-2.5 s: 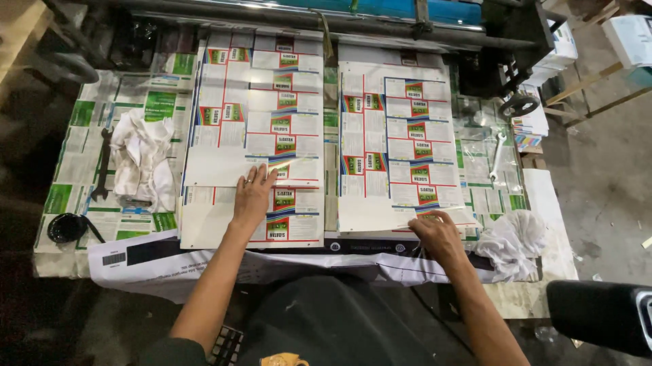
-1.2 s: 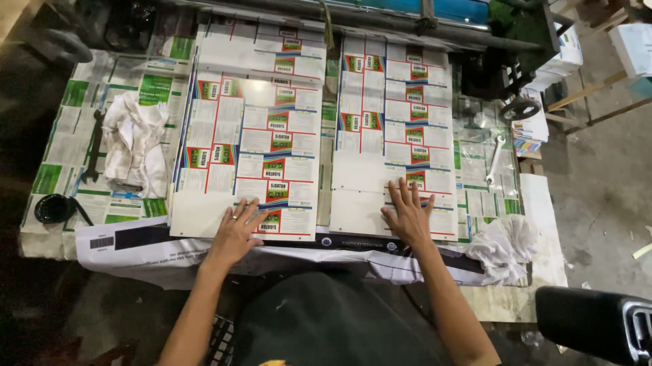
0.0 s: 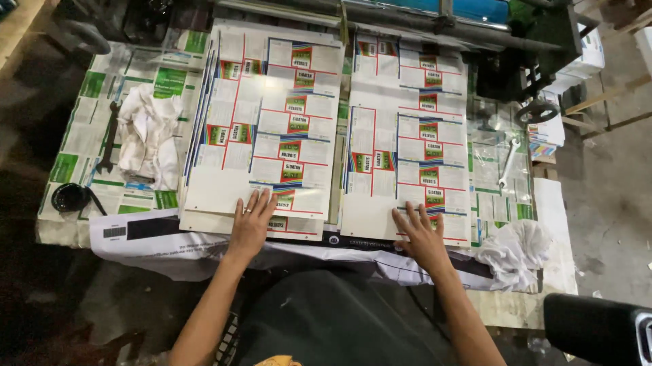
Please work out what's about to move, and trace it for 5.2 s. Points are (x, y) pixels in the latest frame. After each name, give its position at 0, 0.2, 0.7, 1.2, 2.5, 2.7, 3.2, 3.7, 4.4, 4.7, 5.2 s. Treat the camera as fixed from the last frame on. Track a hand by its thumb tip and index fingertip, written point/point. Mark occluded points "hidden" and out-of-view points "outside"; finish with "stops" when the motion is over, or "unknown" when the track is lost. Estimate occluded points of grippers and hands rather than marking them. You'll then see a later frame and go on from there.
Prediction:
printed label sheet: (265, 120) (269, 110) (269, 93) (275, 68) hidden hidden hidden hidden hidden hidden hidden
printed label sheet: hidden hidden (258, 198) (258, 198) (258, 198) (258, 198) (266, 153) (250, 155) (259, 119) (268, 99) (268, 77)
printed label sheet: (405, 168) (405, 168) (412, 138) (414, 140) (412, 99) (415, 81) (415, 81) hidden hidden hidden hidden
printed label sheet: hidden hidden hidden hidden (421, 209) (421, 209) (421, 209) (410, 172) (421, 161) (427, 160) (423, 151)
left hand: (262, 218)/(274, 196) (266, 205)/(275, 184) (272, 171)/(278, 152) (282, 153)/(281, 129) (257, 239)/(266, 214) (256, 243)/(268, 211) (255, 232)/(268, 208) (256, 238)/(263, 221) (249, 212)/(260, 194) (256, 184)/(266, 170) (266, 145)/(272, 133)
right hand: (394, 246)/(394, 210) (403, 241)/(401, 219) (432, 212)/(428, 199) (403, 235)/(401, 213) (388, 180)/(401, 153) (385, 181)/(398, 153) (394, 240)/(396, 205) (407, 225)/(400, 216) (402, 231)/(400, 213) (395, 241)/(404, 218) (387, 245)/(401, 217)

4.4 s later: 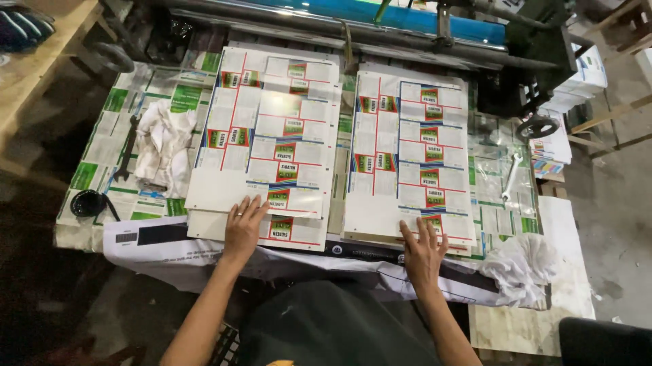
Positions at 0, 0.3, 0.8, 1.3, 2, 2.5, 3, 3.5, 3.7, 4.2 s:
printed label sheet: (267, 126) (276, 110) (277, 92) (282, 71) hidden hidden hidden hidden hidden hidden
printed label sheet: hidden (262, 201) (262, 201) (262, 201) (262, 201) (259, 143) (274, 118) (276, 99) (278, 89) (283, 71)
printed label sheet: (410, 155) (415, 154) (413, 147) (406, 119) (400, 108) (408, 81) (408, 81) hidden hidden hidden
printed label sheet: hidden hidden hidden (399, 211) (399, 211) (399, 211) (399, 211) (406, 157) (405, 146) (405, 147)
left hand: (255, 220)/(266, 202) (263, 193)/(273, 180) (274, 156)/(280, 145) (282, 214)/(280, 191) (260, 249)/(271, 219) (253, 200)/(254, 194) (268, 199)/(276, 190) (278, 164)/(283, 157) (278, 153)/(284, 139) (278, 253)/(284, 209)
right hand: (404, 242)/(402, 223) (398, 251)/(407, 228) (390, 255)/(404, 228) (388, 222)/(401, 195) (391, 194)/(404, 168) (411, 248)/(403, 221) (415, 249)/(408, 232) (423, 241)/(423, 237) (430, 227)/(435, 223) (403, 241)/(403, 220)

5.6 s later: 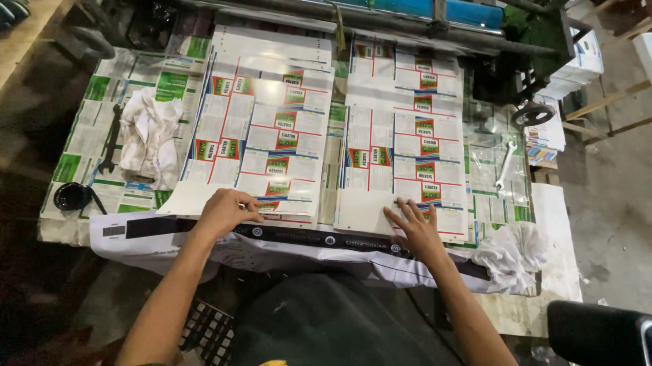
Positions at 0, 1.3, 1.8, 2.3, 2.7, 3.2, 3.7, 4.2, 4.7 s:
printed label sheet: (260, 140) (254, 115) (259, 91) (259, 50) (259, 50) hidden hidden hidden hidden
printed label sheet: hidden hidden (223, 185) (223, 185) (223, 185) (223, 185) (231, 148) (237, 138) (243, 142)
printed label sheet: (402, 165) (405, 145) (404, 148) (400, 132) (399, 110) (403, 94) (402, 74) hidden hidden
printed label sheet: hidden hidden hidden hidden (390, 203) (390, 203) (390, 203) (396, 156) (397, 150)
left hand: (260, 218)/(256, 211) (258, 198)/(270, 180) (263, 160)/(275, 144) (280, 167)/(278, 144) (260, 247)/(262, 211) (247, 245)/(255, 217) (250, 226)/(252, 212) (248, 233)/(255, 201) (248, 217)/(254, 204)
right hand: (393, 242)/(385, 208) (401, 231)/(396, 216) (403, 233)/(398, 216) (379, 230)/(386, 207) (372, 204)/(386, 177) (370, 182)/(386, 153) (391, 242)/(387, 215) (401, 232)/(397, 216) (394, 236)/(390, 219)

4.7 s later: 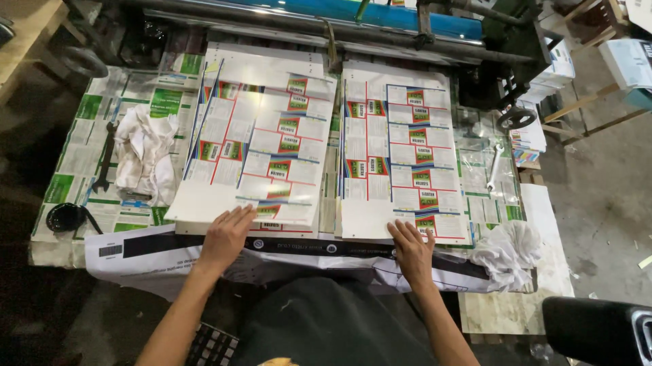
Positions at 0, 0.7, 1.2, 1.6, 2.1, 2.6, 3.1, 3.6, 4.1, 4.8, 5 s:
printed label sheet: (261, 148) (270, 105) (275, 75) (275, 75) hidden hidden hidden hidden hidden hidden hidden
printed label sheet: hidden (252, 186) (252, 186) (252, 186) (252, 186) (249, 148) (244, 148) (250, 124) (253, 105) hidden hidden
printed label sheet: hidden hidden hidden hidden hidden hidden hidden hidden (246, 204) (272, 148) (275, 154)
printed label sheet: (399, 155) (405, 152) (399, 153) (399, 124) (397, 109) (394, 87) hidden hidden hidden hidden hidden
printed label sheet: hidden hidden hidden hidden (398, 192) (398, 192) (405, 157) (393, 154) (391, 158) (398, 159) (398, 159)
left hand: (251, 227)/(256, 214) (276, 168)/(278, 159) (280, 181)/(275, 160) (262, 246)/(264, 206) (251, 233)/(256, 217) (251, 228)/(251, 225) (251, 220)/(256, 207) (258, 200)/(263, 189) (254, 175)/(260, 164) (270, 220)/(265, 207) (250, 123)/(241, 106)
right hand: (395, 240)/(390, 224) (399, 229)/(396, 213) (384, 243)/(386, 222) (383, 218)/(391, 192) (383, 184)/(391, 160) (385, 243)/(385, 208) (404, 220)/(399, 206) (388, 239)/(385, 223) (392, 243)/(388, 225) (335, 220)/(347, 203) (318, 216)/(344, 198)

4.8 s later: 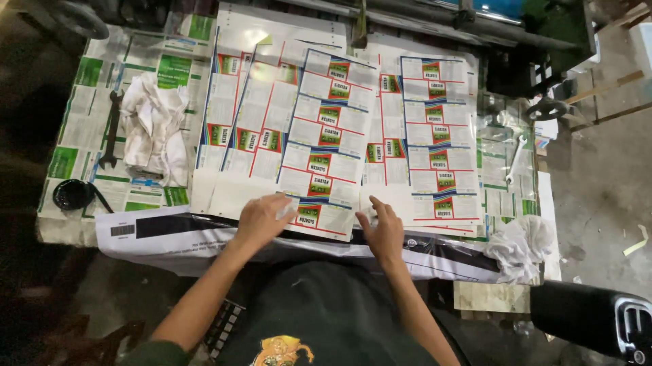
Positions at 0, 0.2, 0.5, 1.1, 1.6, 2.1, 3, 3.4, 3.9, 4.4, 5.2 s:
printed label sheet: (297, 136) (298, 142) (307, 144) (298, 139) (302, 140) (294, 118) (296, 102) (312, 74) (312, 74) hidden hidden
printed label sheet: hidden hidden hidden hidden hidden hidden (277, 193) (277, 193) (295, 160) (303, 155) (308, 153)
printed label sheet: (420, 138) (420, 138) (420, 138) (420, 138) (420, 138) (420, 138) (420, 138) (420, 138) (428, 159) (423, 149) (431, 118)
left hand: (293, 212)/(288, 197) (270, 105)/(262, 87) (274, 74)/(263, 57) (268, 57)/(267, 54) (268, 53)/(273, 57) (245, 47)/(235, 33) (282, 241)/(275, 213) (288, 239)/(290, 210) (287, 232)/(289, 215) (286, 233)/(289, 210) (286, 229)/(290, 208)
right hand: (361, 215)/(374, 198) (342, 209)/(369, 191) (343, 216)/(363, 201) (345, 215)/(360, 201) (350, 216)/(352, 222) (352, 192)/(365, 184) (313, 162)/(317, 131) (357, 209)/(366, 173) (432, 248)/(425, 228) (401, 238)/(410, 212) (403, 196)/(415, 171)

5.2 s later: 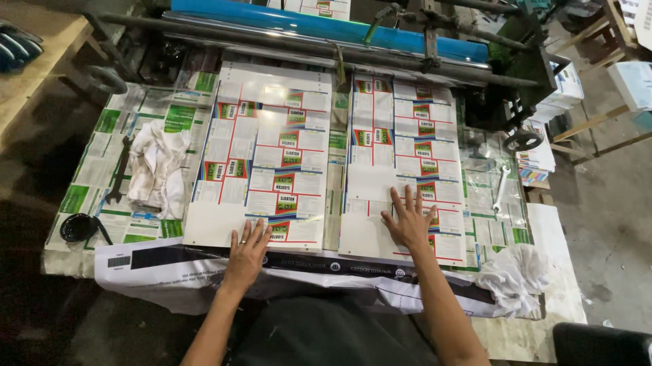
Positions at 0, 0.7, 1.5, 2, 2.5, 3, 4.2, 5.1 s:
printed label sheet: (263, 163) (264, 156) (265, 127) (267, 113) (281, 84) (281, 84) hidden hidden
printed label sheet: hidden hidden (254, 215) (254, 215) (254, 215) (254, 215) (262, 151) (267, 121)
printed label sheet: (403, 138) (404, 110) hidden hidden hidden hidden hidden hidden
printed label sheet: (401, 236) (401, 236) (395, 169) (399, 151) (399, 157) (406, 145) (398, 105) hidden
printed label sheet: hidden hidden hidden hidden hidden (402, 242) (402, 242) (406, 162)
left hand: (266, 247)/(269, 226) (261, 241)/(269, 221) (272, 208)/(278, 190) (273, 178)/(277, 159) (277, 222)/(273, 201) (269, 253)/(273, 225) (267, 236)/(270, 216) (271, 192)/(277, 173)
right hand: (382, 213)/(392, 189) (393, 270)/(395, 229) (409, 256)/(419, 255) (430, 229)/(428, 217) (385, 263)/(394, 237) (382, 242)/(392, 215) (392, 267)/(394, 231) (420, 239)/(413, 225)

